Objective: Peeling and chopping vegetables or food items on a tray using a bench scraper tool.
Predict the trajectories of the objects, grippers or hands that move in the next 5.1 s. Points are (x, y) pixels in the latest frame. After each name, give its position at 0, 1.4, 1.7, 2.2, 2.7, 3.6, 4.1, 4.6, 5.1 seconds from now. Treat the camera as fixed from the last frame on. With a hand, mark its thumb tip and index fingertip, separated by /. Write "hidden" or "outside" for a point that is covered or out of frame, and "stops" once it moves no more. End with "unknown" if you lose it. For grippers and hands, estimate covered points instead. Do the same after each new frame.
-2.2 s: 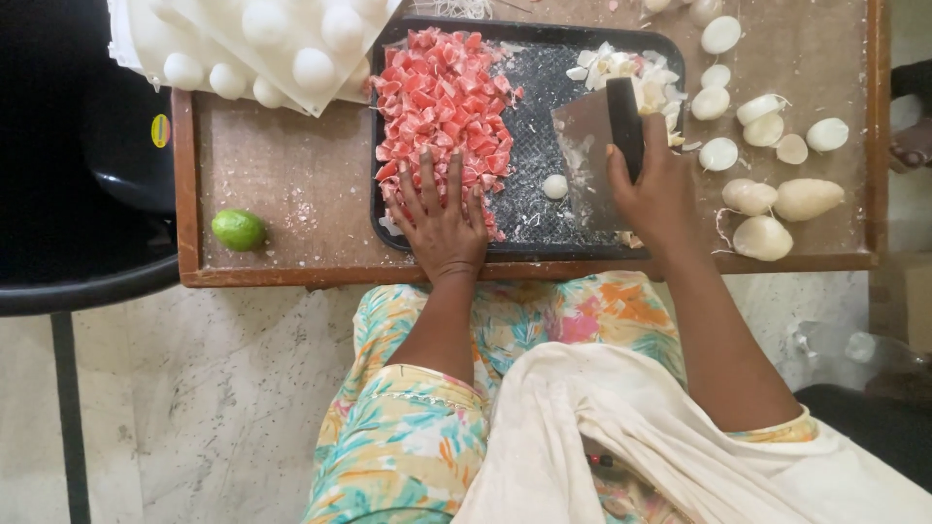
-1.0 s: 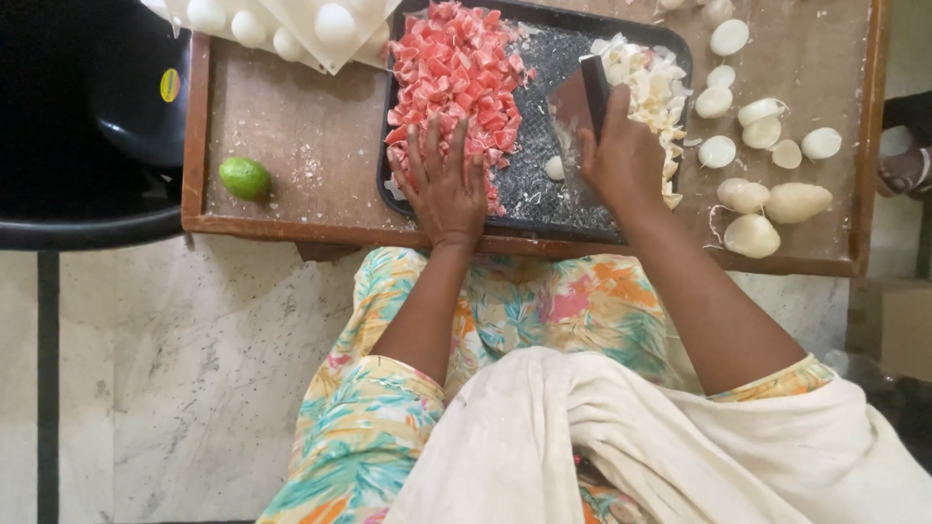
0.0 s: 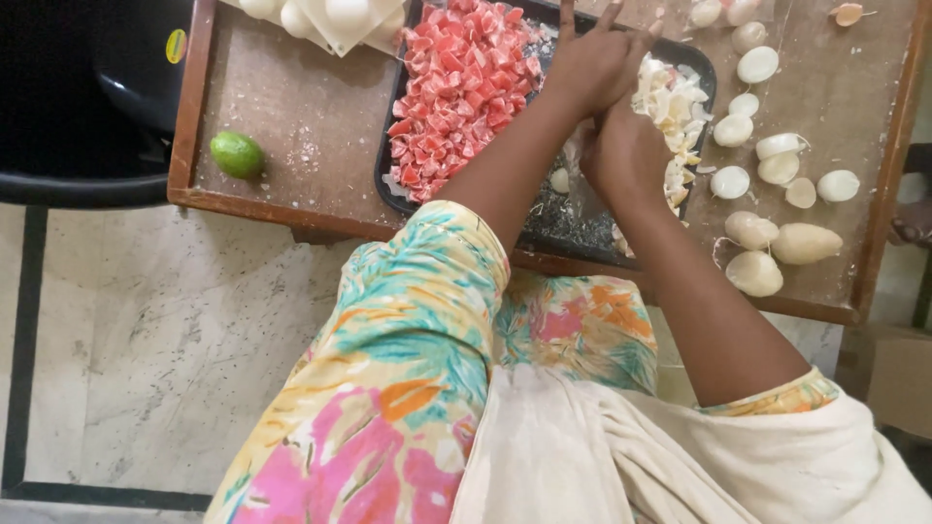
steel bench scraper with black handle: hidden hidden hidden hidden (631, 127) (695, 173) (600, 152) (566, 147) (551, 139)
small white round piece: (559, 180) (559, 180) (559, 180) (559, 180) (559, 180) (578, 162) (542, 175) (534, 180) (527, 169)
left hand: (636, 44)/(651, 31) (648, 55)/(681, 21) (656, 34)/(671, 41) (679, 45)/(649, 82) (513, 121)/(517, 92) (576, 175)/(574, 150) (539, 180)/(533, 158) (531, 185)/(523, 168) (528, 183)/(522, 178)
right hand: (596, 127)/(615, 106) (591, 122)/(618, 102) (592, 118)/(619, 94) (589, 123)/(618, 104) (633, 126)/(670, 110) (700, 164)/(733, 160) (601, 149)/(630, 143) (572, 148)/(605, 129) (558, 159)/(592, 123)

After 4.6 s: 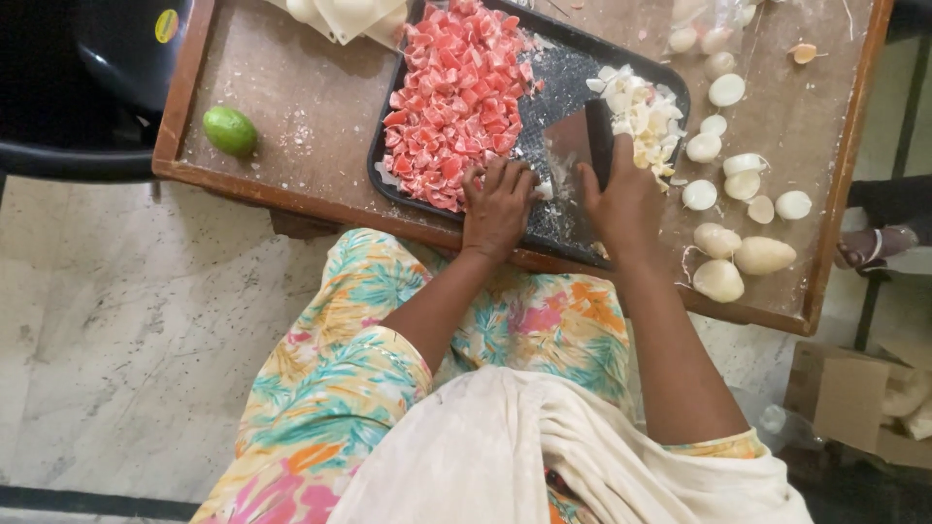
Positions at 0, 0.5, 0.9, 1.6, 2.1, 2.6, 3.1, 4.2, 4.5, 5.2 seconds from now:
steel bench scraper with black handle: (580, 160) (566, 151) (551, 131) (561, 165) (642, 169) (597, 133) (660, 123) (654, 107) (654, 107) (643, 102)
small white round piece: (542, 189) (534, 178) (525, 173) hidden hidden hidden hidden hidden hidden hidden
beige rounded piece: (760, 210) (760, 210) (760, 210) (760, 210) (760, 210) (760, 210) (760, 210) (662, 179) (557, 193) (560, 186)
left hand: (538, 194)/(531, 177) (536, 192)/(529, 186) (528, 194)/(528, 187) (505, 194)/(524, 169) (510, 191)/(526, 171) (513, 195)/(530, 172) (516, 198)/(533, 176) (518, 194)/(536, 166) (533, 193)/(536, 170) (545, 199)/(542, 180)
right hand: (583, 163)/(615, 147) (569, 171)/(605, 141) (552, 148)/(582, 120) (572, 173)/(599, 156) (638, 171)/(670, 165) (602, 134)/(631, 128) (676, 122)/(707, 111) (671, 197)/(689, 172) (570, 189)/(569, 182) (673, 115)/(688, 115)

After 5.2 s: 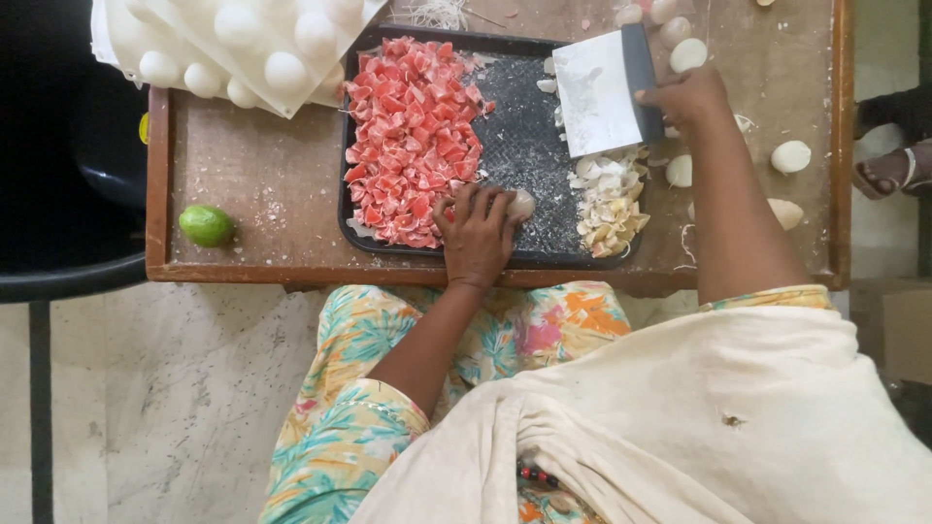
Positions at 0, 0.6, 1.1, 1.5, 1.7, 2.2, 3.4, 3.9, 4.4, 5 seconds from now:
steel bench scraper with black handle: (607, 90) (605, 94) (551, 172) (544, 171) (543, 165) (542, 157) (529, 157) (528, 137) (519, 132) (528, 157)
right hand: (640, 97)/(658, 91) (611, 96)/(630, 68) (561, 188)/(581, 153) (551, 178)/(575, 152) (552, 175)/(575, 153) (551, 171)/(576, 141) (540, 169)/(563, 142) (534, 144)/(557, 123) (523, 130)/(546, 106) (533, 167)/(556, 138)

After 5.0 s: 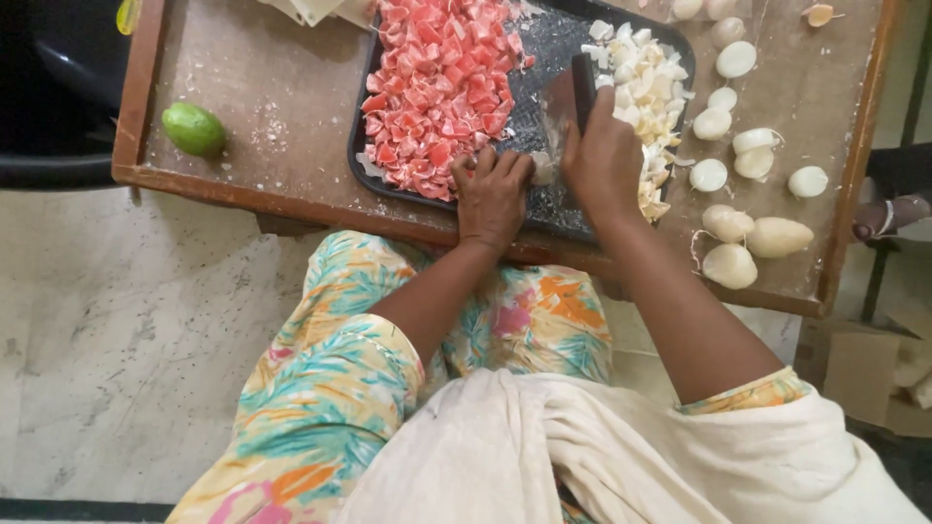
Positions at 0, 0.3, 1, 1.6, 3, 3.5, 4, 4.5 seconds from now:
steel bench scraper with black handle: (564, 114) (561, 82) (588, 130) (575, 137) (583, 163) (581, 156) (579, 148) (576, 141)
left hand: (521, 177)/(528, 168) (519, 175)/(524, 169) (525, 175)/(526, 169) (524, 174)/(524, 169) (642, 43)/(658, 37) (613, 56)/(629, 52) (629, 61)/(628, 47) (566, 10)/outside
right hand: (569, 123)/(600, 97) (568, 78)/(597, 57) (592, 132)/(625, 109) (582, 136)/(614, 115) (593, 130)/(615, 96) (558, 143)/(574, 135) (577, 133)/(594, 106) (577, 145)/(605, 120)

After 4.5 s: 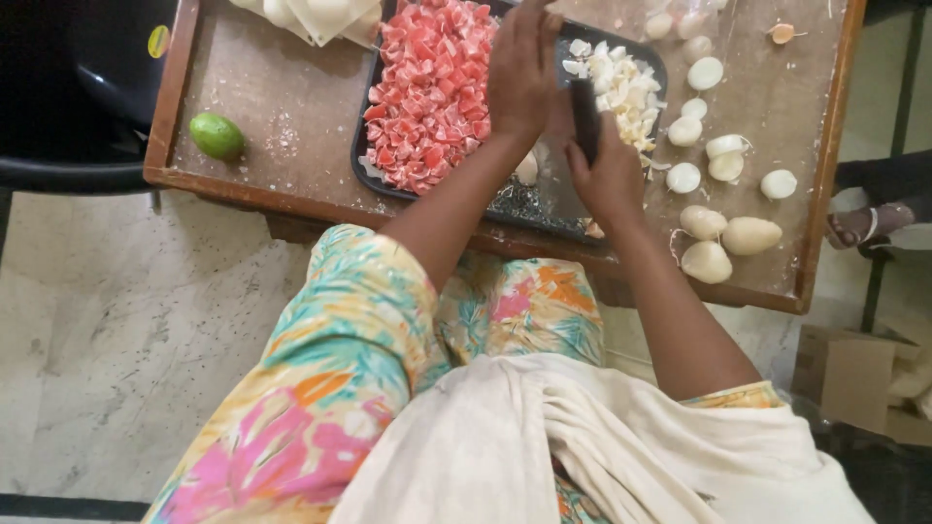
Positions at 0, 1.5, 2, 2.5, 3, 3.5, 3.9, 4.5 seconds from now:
steel bench scraper with black handle: (568, 143) (611, 173) (536, 133) (530, 135) (513, 111) (621, 155) (545, 175) (619, 131)
beige rounded piece: (526, 169) (517, 163) (507, 162) (501, 162) (500, 161) hidden hidden hidden
left hand: (553, 20)/(548, 4) (513, 180)/(502, 148) (503, 169)/(496, 164) (500, 173)/(493, 162) (493, 173)/(492, 154) (499, 174)/(503, 160) (454, 187)/(454, 142) (468, 190)/(467, 145)
right hand: (568, 146)/(594, 122) (616, 164)/(644, 150) (543, 134)/(570, 109) (542, 141)/(568, 113) (520, 133)/(543, 111) (630, 146)/(656, 136) (558, 183)/(573, 162) (625, 128)/(641, 121)

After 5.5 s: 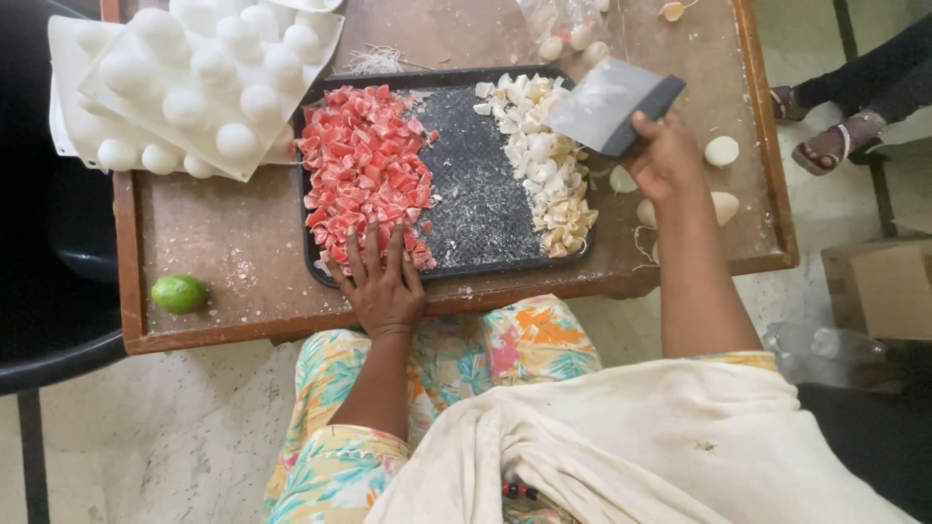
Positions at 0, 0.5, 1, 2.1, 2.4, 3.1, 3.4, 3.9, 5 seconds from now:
steel bench scraper with black handle: (615, 106) (554, 103) stops
cream round disc piece: (657, 150) (657, 150) (657, 150) (693, 161) (675, 189) stops
thin curved white sliver: hidden hidden hidden (669, 145) (669, 145) (636, 156) (620, 162) (591, 172) (511, 209)
left hand: (405, 256)/(398, 221) (406, 255)/(401, 221) (407, 254)/(404, 221) (407, 256)/(403, 223) (406, 256)/(402, 222) (407, 257)/(403, 224) (406, 257)/(400, 225) (421, 249)/(412, 214) (503, 213)/(497, 216)
right hand: (640, 116)/(652, 92) (600, 115)/(601, 110) (757, 180)/(761, 167) (681, 174)/(708, 150) (669, 179)/(681, 171) (632, 151)/(636, 148) (599, 185)/(603, 167) (590, 184)/(598, 172) (522, 213)/(516, 205)

